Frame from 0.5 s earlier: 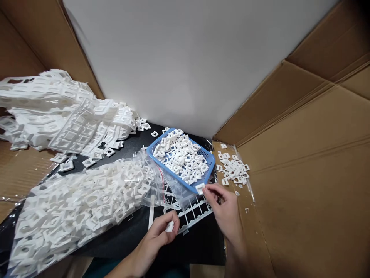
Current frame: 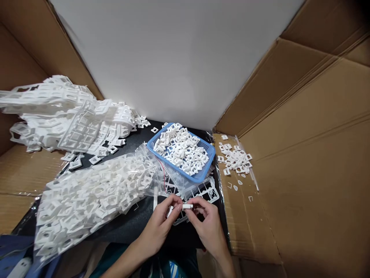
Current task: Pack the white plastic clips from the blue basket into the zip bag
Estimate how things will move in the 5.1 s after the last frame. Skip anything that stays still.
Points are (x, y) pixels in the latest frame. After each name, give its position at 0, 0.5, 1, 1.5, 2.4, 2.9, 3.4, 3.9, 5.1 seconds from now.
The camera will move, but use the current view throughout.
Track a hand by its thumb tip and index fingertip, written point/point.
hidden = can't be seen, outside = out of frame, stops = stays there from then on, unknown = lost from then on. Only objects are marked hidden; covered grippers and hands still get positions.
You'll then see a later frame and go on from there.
white plastic clip: (171, 211) (168, 215) (166, 218) (165, 222) (166, 224) hidden hidden hidden hidden
white plastic clip: (187, 206) (183, 209) (180, 213) (179, 218) (181, 216) (178, 211) (173, 219) (165, 214) hidden
left hand: (182, 204)/(184, 211) (179, 208)/(176, 218) (177, 214)/(174, 223) (176, 217)/(171, 226) (178, 220)/(176, 226) (175, 218)/(175, 221) (178, 219)/(179, 214) (169, 212)/(167, 218) (138, 182)/(124, 178)
right hand: (185, 207)/(184, 208) (181, 210)/(178, 213) (177, 218)/(175, 219) (175, 219)/(173, 226) (179, 218)/(178, 221) (184, 213)/(178, 209) (182, 218)/(171, 221) (220, 195)/(221, 203) (194, 167)/(191, 158)

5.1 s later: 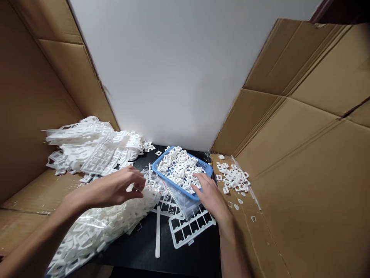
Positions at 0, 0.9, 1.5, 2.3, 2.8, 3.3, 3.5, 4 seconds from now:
clear zip bag of white clips: (104, 220) (103, 213) (101, 218) (99, 221) (97, 216) (102, 217) (97, 222) (100, 223)
handful of white clips: hidden hidden (198, 171) (185, 169) (166, 171) (145, 174) (136, 175) hidden
left hand: (146, 196)/(135, 193) (129, 197)/(128, 190) (130, 195)/(128, 190) (131, 197)/(131, 190) (137, 185)/(143, 188) (129, 174)/(132, 180) (122, 176)/(123, 182) (117, 185)/(115, 191)
right hand: (194, 186)/(191, 178) (186, 179)/(179, 174) (195, 164)/(195, 164) (184, 162)/(179, 159) (135, 179)/(140, 183) (130, 178)/(137, 187) (137, 181)/(133, 187) (172, 156)/(168, 158)

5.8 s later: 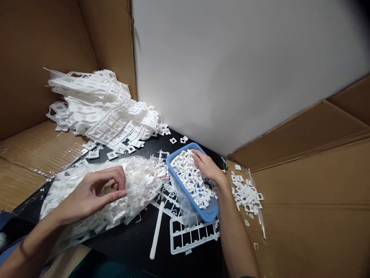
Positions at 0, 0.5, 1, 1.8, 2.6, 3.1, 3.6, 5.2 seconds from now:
clear zip bag of white clips: (104, 199) (108, 193) (109, 189) (110, 192) (104, 198) (108, 200) (93, 207) (77, 201)
blue plastic basket: (194, 180) (199, 178) (196, 179) (202, 185) stops
handful of white clips: hidden hidden hidden hidden (219, 168) (227, 168) (164, 165) hidden
left hand: (127, 189)/(122, 196) (129, 186)/(123, 192) (129, 185)/(125, 189) (131, 185)/(126, 188) (132, 183)/(132, 181) (143, 178)/(130, 180) (147, 167)/(145, 168) unknown
right hand: (193, 154)/(190, 154) (214, 149)/(207, 166) (201, 166)/(202, 152) (188, 177)/(189, 174) (219, 159)/(218, 162) (237, 156)/(226, 162) (168, 155)/(162, 161) (44, 100)/(81, 136)

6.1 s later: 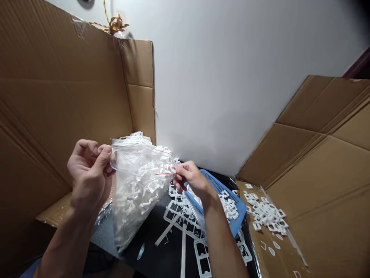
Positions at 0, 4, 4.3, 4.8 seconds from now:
clear zip bag of white clips: (139, 188) (160, 189) (169, 196) (168, 196)
handful of white clips: hidden (229, 178) (208, 152) (189, 164)
left hand: (120, 150)/(99, 155) (142, 186)/(143, 190) (174, 190)/(180, 196) (169, 184)/(176, 188)
right hand: (171, 168)/(180, 181) (227, 167)/(226, 166) (207, 143)/(210, 141) (187, 170)/(189, 168)

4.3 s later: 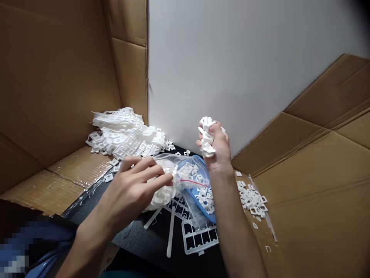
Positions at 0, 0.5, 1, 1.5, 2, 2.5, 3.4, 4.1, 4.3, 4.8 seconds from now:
clear zip bag of white clips: (159, 184) (157, 183) (159, 181) (157, 181) (156, 178) (145, 179) (150, 161) (149, 171) stops
handful of white clips: (207, 137) (185, 149) (194, 153) (192, 158) (178, 167) hidden hidden hidden hidden hidden
left hand: (165, 177)/(172, 183) (160, 170)/(167, 175) (163, 167)/(167, 174) (159, 166)/(165, 173) (156, 171)/(164, 181) (143, 146)/(146, 158) unknown
right hand: (208, 126)/(211, 124) (182, 155)/(184, 153) (190, 164)/(194, 160) (195, 169)/(197, 165) (173, 174)/(169, 168) (172, 164)/(171, 162) (163, 138)/(161, 147) (187, 172)/(189, 161) (185, 181)/(186, 162) (192, 174)/(192, 171)

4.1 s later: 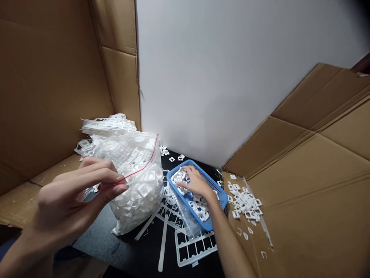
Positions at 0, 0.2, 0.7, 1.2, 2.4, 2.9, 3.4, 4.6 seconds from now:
clear zip bag of white clips: (134, 181) (135, 181) (136, 180) (137, 180) (135, 179) (142, 176) (124, 170) (137, 177)
handful of white clips: hidden hidden hidden hidden (208, 171) (185, 121) (136, 137) hidden
left hand: (123, 181)/(121, 191) (124, 181)/(122, 188) (118, 189)/(125, 194) (121, 190)/(125, 196) (131, 194)/(134, 207) (154, 194)/(159, 201) (139, 186)/(144, 191) (134, 177)/(142, 183)
right hand: (180, 178)/(183, 166) (179, 187)/(180, 167) (187, 179)/(187, 176) (175, 188)/(175, 172) (208, 167)/(202, 163) (190, 116)/(179, 111) (139, 157)/(132, 140) (207, 220)/(192, 184)

